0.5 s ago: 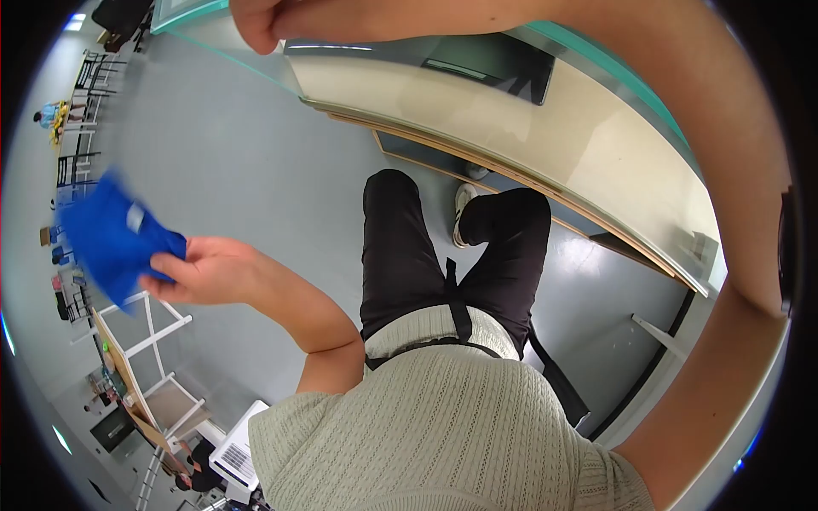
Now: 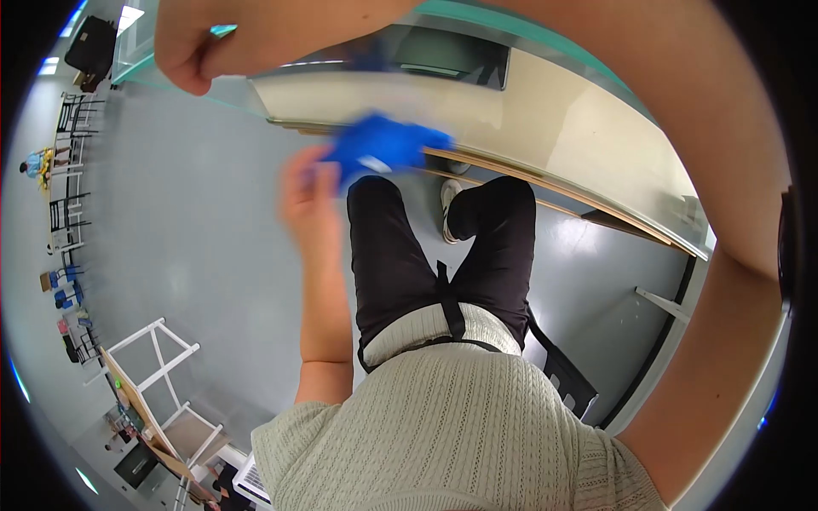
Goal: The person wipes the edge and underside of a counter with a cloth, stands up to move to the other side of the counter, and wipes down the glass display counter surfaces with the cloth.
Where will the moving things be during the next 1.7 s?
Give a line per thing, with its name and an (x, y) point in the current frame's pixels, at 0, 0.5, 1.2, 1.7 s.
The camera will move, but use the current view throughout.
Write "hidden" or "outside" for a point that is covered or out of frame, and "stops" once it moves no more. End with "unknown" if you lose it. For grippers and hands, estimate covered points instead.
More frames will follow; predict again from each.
blue cloth: (381, 147) (444, 179) (494, 208) (437, 244)

